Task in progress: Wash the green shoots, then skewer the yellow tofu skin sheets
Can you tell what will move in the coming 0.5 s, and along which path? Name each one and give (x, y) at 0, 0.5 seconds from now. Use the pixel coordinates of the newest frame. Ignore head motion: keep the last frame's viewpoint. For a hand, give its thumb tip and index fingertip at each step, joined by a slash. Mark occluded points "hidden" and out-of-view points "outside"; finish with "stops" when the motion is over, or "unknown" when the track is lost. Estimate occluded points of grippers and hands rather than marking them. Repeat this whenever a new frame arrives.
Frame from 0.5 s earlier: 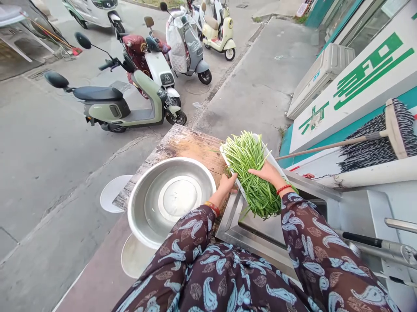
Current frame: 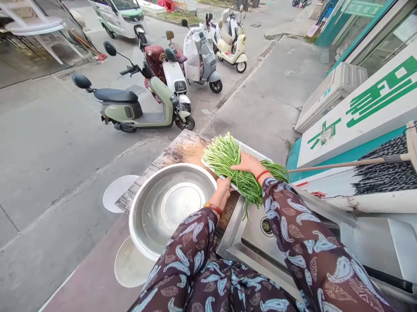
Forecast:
white plastic tray: (238, 168) (226, 160)
bunch of green shoots: (240, 169) (226, 161)
right hand: (232, 169)/(238, 154) (220, 166)/(223, 147)

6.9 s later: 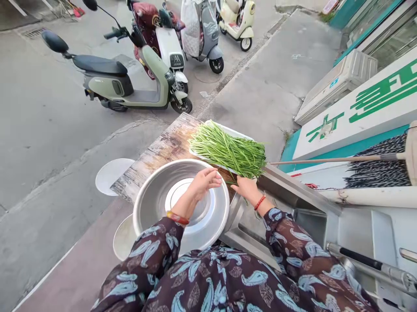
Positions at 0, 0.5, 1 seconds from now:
left hand: (220, 172)/(219, 172) (222, 158)/(220, 161) (221, 144)/(222, 147)
right hand: (233, 186)/(237, 184) (243, 146)/(242, 141) (220, 150)/(222, 141)

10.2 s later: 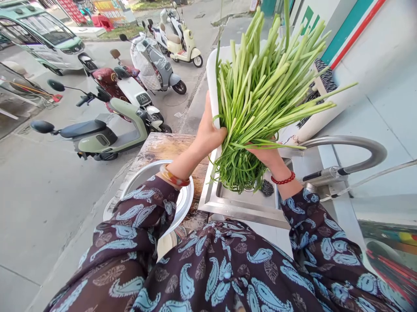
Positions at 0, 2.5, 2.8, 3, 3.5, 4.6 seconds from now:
white plastic tray: (238, 104) hidden (105, 221) (102, 218) (104, 217) (62, 217)
bunch of green shoots: (254, 104) (156, 209) (147, 207) (145, 201) (156, 201) (159, 199)
right hand: (238, 144)/(240, 137) (153, 195)/(156, 192) (140, 200)/(146, 189) (151, 191)/(156, 178) (175, 183)/(169, 175) (163, 203)/(155, 204)

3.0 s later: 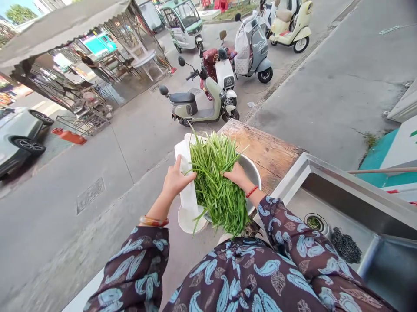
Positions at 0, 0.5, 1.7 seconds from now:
white plastic tray: (190, 180) (191, 181) (174, 170)
bunch of green shoots: (218, 182) (224, 185) (226, 185)
left hand: (195, 174)/(179, 157) (196, 174)/(182, 156) (170, 174)/(138, 155)
right hand: (223, 175)/(230, 164) (246, 179)/(242, 167) (229, 191)/(222, 187)

